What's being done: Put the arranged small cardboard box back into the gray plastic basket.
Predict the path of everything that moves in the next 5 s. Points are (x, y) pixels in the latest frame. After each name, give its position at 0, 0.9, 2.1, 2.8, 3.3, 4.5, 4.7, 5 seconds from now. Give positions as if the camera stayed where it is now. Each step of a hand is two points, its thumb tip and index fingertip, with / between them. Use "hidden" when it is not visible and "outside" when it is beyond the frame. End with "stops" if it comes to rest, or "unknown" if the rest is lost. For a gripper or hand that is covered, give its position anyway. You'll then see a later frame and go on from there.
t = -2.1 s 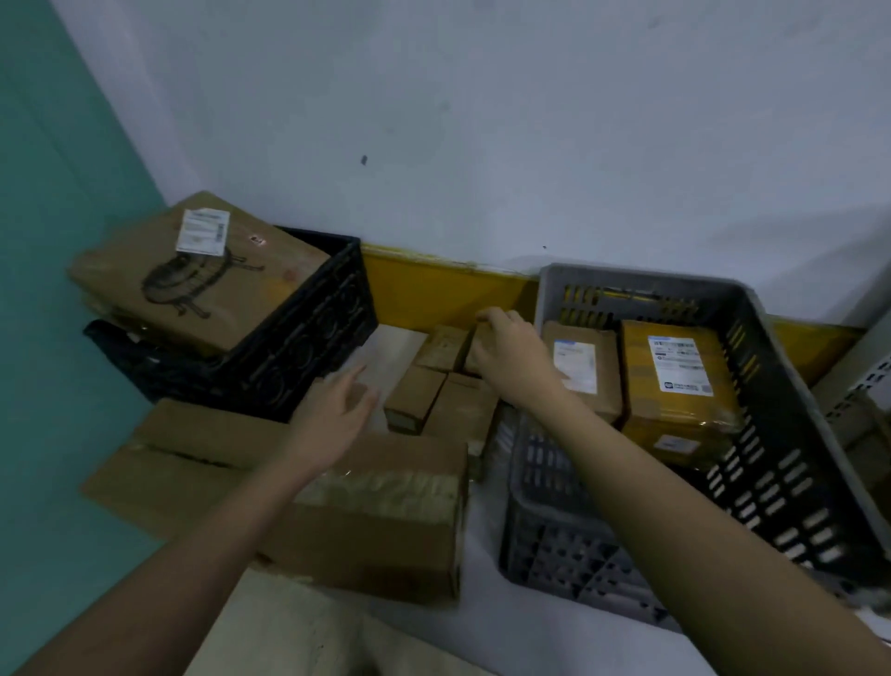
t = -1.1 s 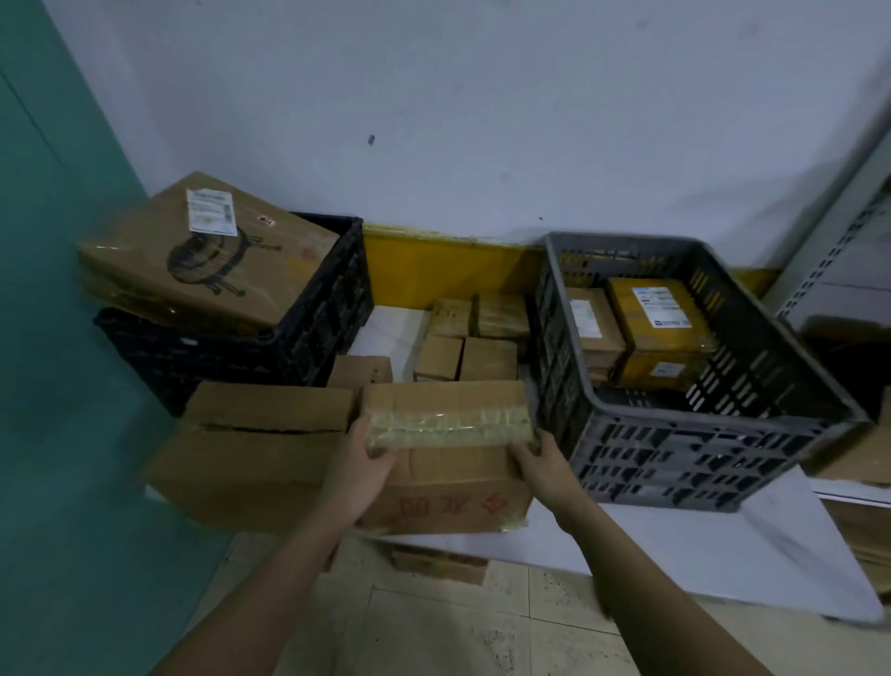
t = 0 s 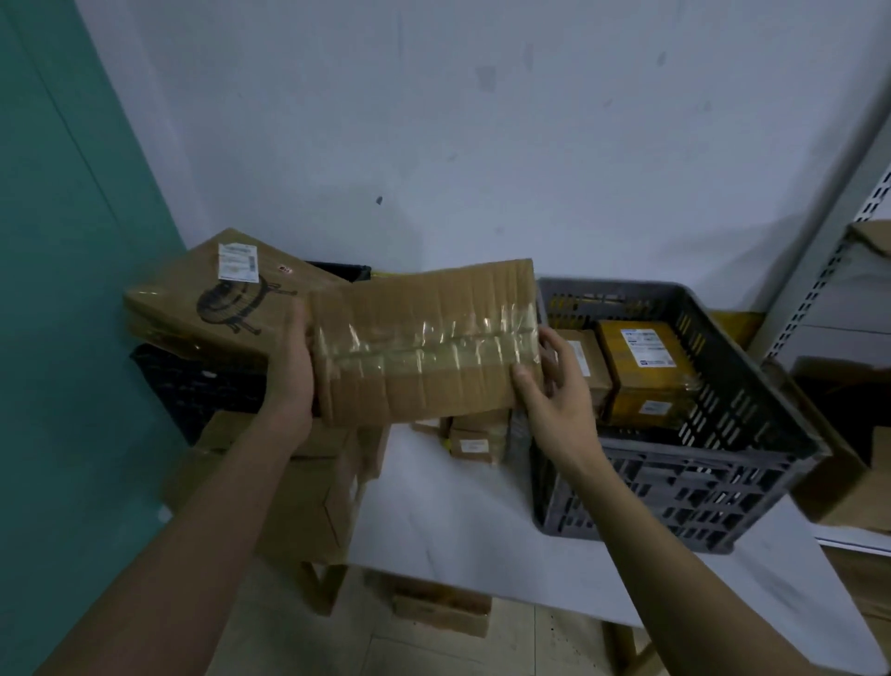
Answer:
large taped cardboard box with red characters: (425, 343) (444, 328) (591, 233) (691, 375) (630, 421) (649, 411) stops
left hand: (297, 298)/(336, 312) (338, 299)/(357, 310) (500, 239)/(487, 213) (563, 385)/(544, 364) (575, 407)/(536, 364) (470, 368)/(453, 359) (440, 352)/(422, 341) (443, 379)/(429, 357)
right hand: (515, 368)/(534, 327) (498, 396)/(538, 335) (678, 265)/(683, 258) (778, 345)/(789, 370) (701, 428)/(697, 436) (557, 343)/(561, 343) (498, 337)/(507, 346) (499, 343)/(505, 343)

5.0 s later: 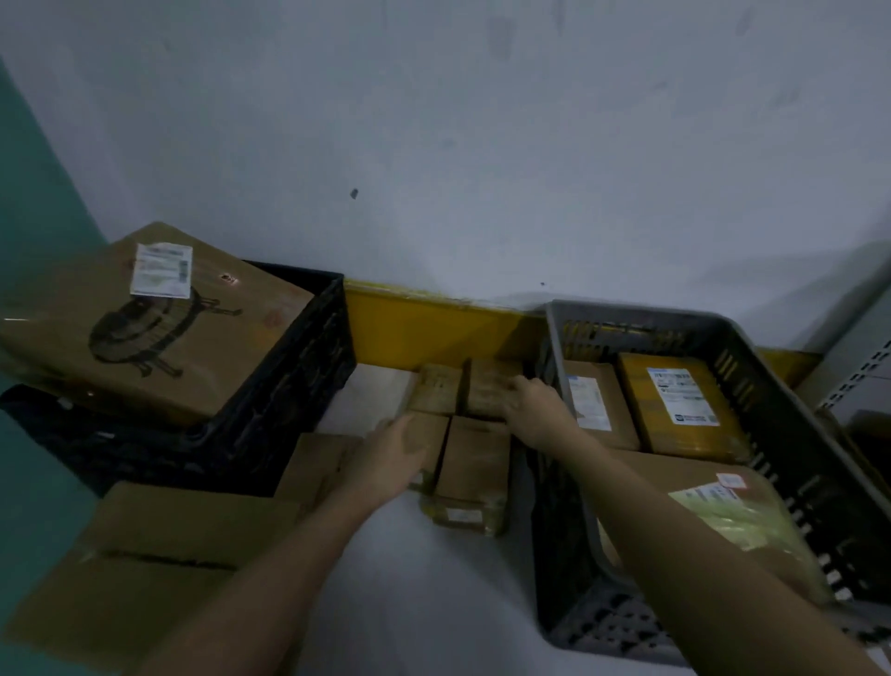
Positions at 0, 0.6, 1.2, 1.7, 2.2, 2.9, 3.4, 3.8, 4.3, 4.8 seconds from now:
small cardboard box with white label and yellow tape: (472, 473) (474, 465) (486, 309) (427, 273) (485, 264) (546, 262) (593, 254) (646, 309) (587, 365) (592, 360)
left hand: (427, 447)/(411, 411) (457, 490)/(445, 477) (481, 313)/(464, 335) (406, 280)/(433, 293) (473, 265)/(434, 240) (515, 268)/(430, 211) (589, 249)/(561, 252) (582, 306)/(556, 309) (566, 391)/(552, 362) (576, 375)/(559, 362)
right hand: (502, 398)/(509, 395) (483, 490)/(487, 492) (478, 357)/(501, 322) (522, 279)/(523, 279) (515, 282)/(526, 271) (591, 258)/(617, 234) (660, 235)/(651, 232) (665, 309)/(679, 318) (604, 361)/(606, 377) (606, 350)/(626, 345)

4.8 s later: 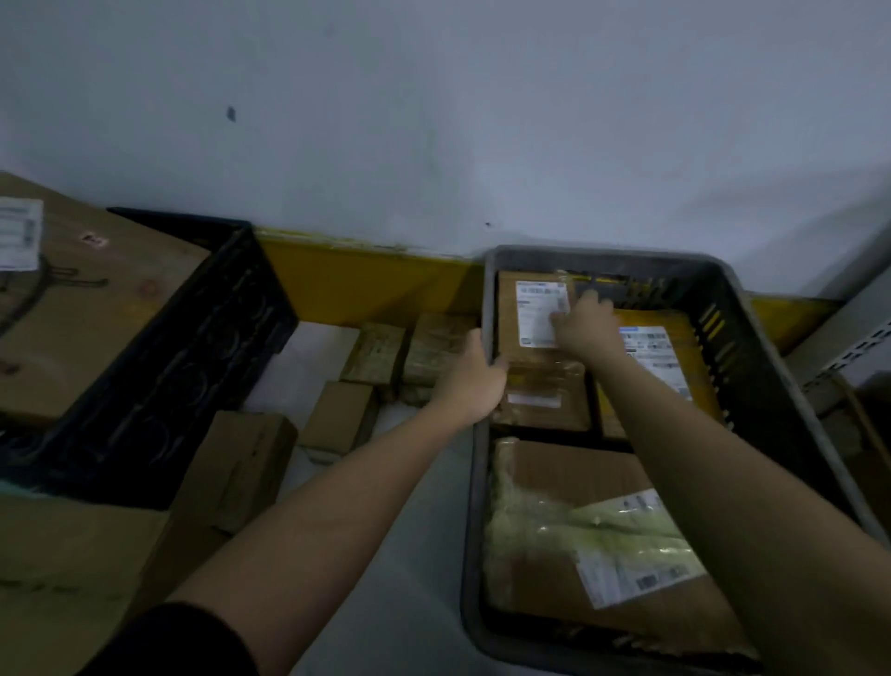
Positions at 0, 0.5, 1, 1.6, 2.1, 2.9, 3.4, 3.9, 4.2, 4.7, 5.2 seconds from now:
small cardboard box with handwritten number on label: (338, 420) (339, 434) (347, 419) (333, 332) (390, 301) (396, 296) (477, 264) (580, 389) (544, 411) (537, 411) (532, 410)
left hand: (505, 350)/(490, 330) (349, 374)/(328, 362) (367, 438)/(326, 390) (325, 337)/(284, 314) (383, 311)/(348, 289) (350, 284)/(336, 268) (437, 280)/(420, 265) (512, 337)/(495, 313) (503, 369)/(484, 325) (504, 357)/(486, 321) (319, 369)/(296, 348)
right hand: (555, 309)/(584, 301) (456, 330)/(475, 290) (483, 345)/(493, 278) (420, 309)/(440, 269) (387, 349)/(425, 274) (448, 294)/(445, 244) (520, 278)/(536, 247) (628, 383)/(631, 379) (585, 397)/(603, 407) (582, 394)/(586, 395) (382, 324)/(398, 304)

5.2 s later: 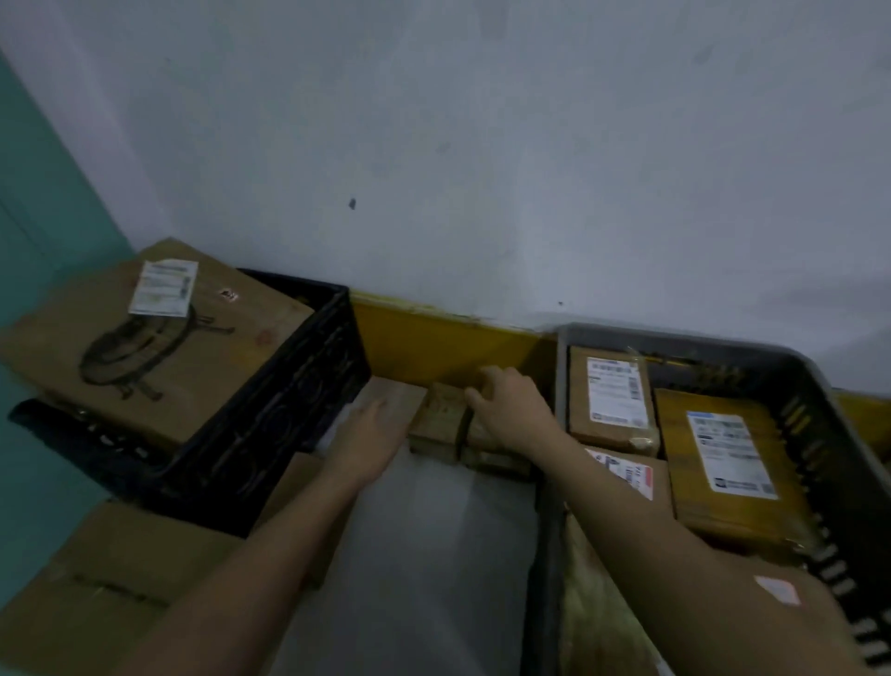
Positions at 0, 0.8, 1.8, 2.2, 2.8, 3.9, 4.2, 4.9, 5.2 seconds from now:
small taped box with yellowish label and red stamp: (440, 421) (440, 409) (472, 279) (524, 265) (679, 304) (693, 404) (695, 400) stops
left hand: (402, 422)/(382, 400) (465, 435)/(424, 396) (440, 285)/(452, 287) (523, 271)/(463, 243) (653, 278)/(615, 261) (579, 436)/(557, 392) (578, 434)/(557, 397) (477, 487)/(470, 472) (476, 429)/(459, 416)
right hand: (466, 386)/(479, 370) (462, 418)/(480, 413) (488, 279)/(492, 287) (507, 310)/(575, 247) (736, 334)/(720, 331) (728, 405)/(733, 424) (707, 420)/(753, 407) (537, 406)/(559, 375) (540, 391)/(557, 339)

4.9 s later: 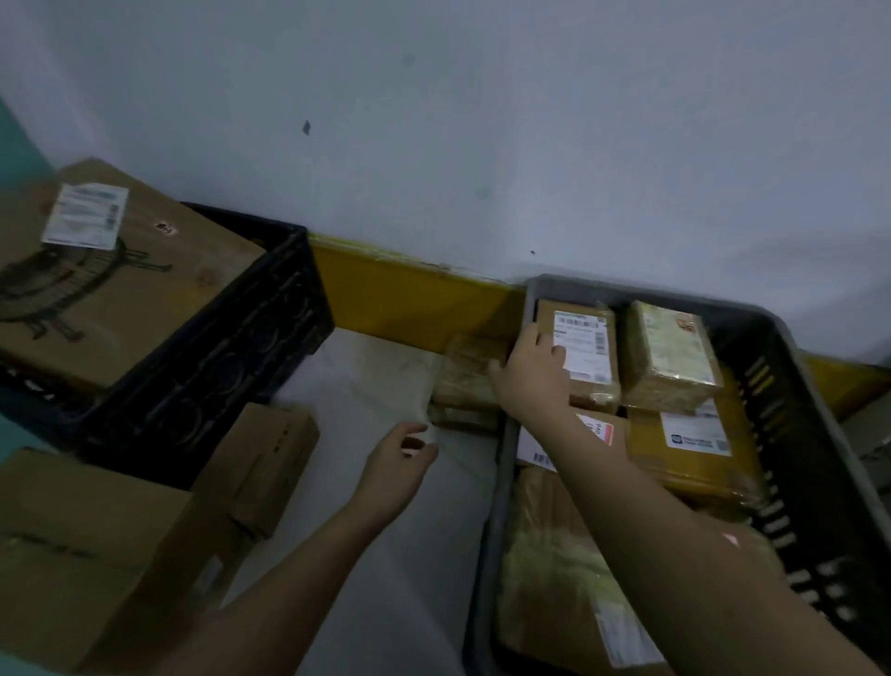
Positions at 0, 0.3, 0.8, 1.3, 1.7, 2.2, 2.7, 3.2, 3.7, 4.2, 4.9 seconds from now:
tape-wrapped cardboard box with pale label: (468, 383) (468, 383) (471, 373) (439, 305) (443, 302) (476, 285) (517, 337) (643, 424) (789, 444) (709, 437) (704, 445)
left hand: (433, 441)/(427, 425) (438, 383)/(421, 369) (458, 385)/(449, 384) (405, 343)/(427, 343) (397, 345)/(384, 298) (495, 283)/(399, 247) (394, 275)/(473, 293) (616, 439)/(497, 341) (633, 474)/(561, 404) (552, 481)/(502, 426) (515, 456)/(474, 419)
right hand: (499, 358)/(525, 327) (505, 344)/(527, 290) (516, 349)/(527, 289) (465, 293)/(488, 278) (457, 306)/(476, 274) (486, 404)/(506, 282) (739, 416)/(639, 353) outside/(768, 478) outside (784, 456)/(776, 464) (729, 418)/(727, 407)

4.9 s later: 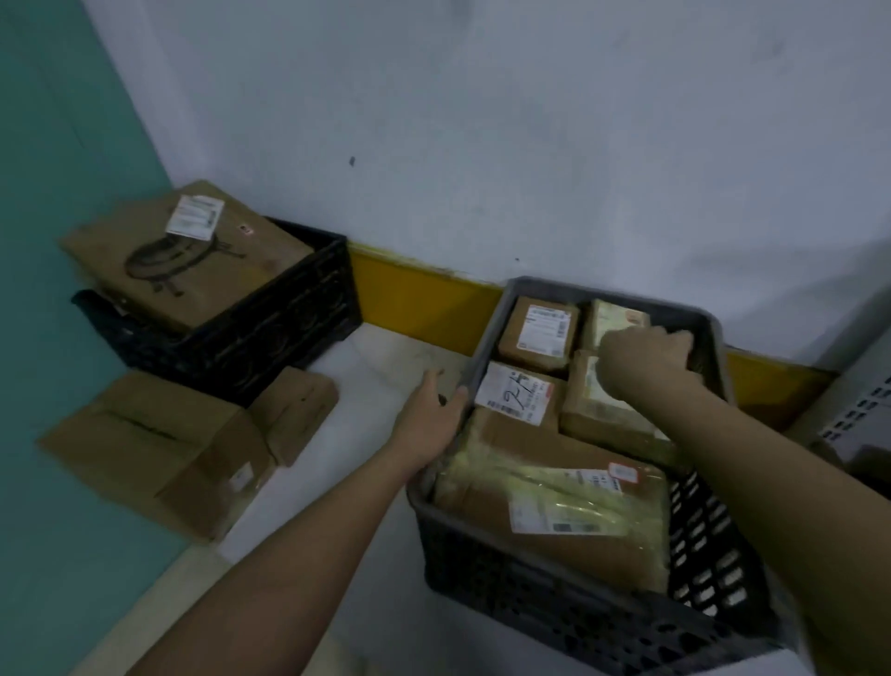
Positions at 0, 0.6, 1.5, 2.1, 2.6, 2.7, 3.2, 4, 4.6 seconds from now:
oblong brown box with barcode label and red sticker: (294, 413) (299, 412) (363, 379) (388, 308) (404, 276) (411, 268) (442, 308) (537, 311) (524, 305)
left hand: (463, 384)/(440, 363) (302, 373)/(282, 366) (352, 355)/(341, 340) (350, 281)/(361, 281) (375, 274)/(380, 247) (380, 269)/(385, 242) (422, 290)/(470, 258) (506, 373)/(492, 327) (378, 328)/(374, 310)
right hand: (619, 363)/(623, 359) (325, 398)/(346, 388) (365, 361)/(381, 369) (401, 314)/(433, 297) (417, 270)/(447, 254) (435, 260)/(471, 249) (468, 288)/(469, 251) (569, 325)/(568, 340) (443, 308)/(453, 308)

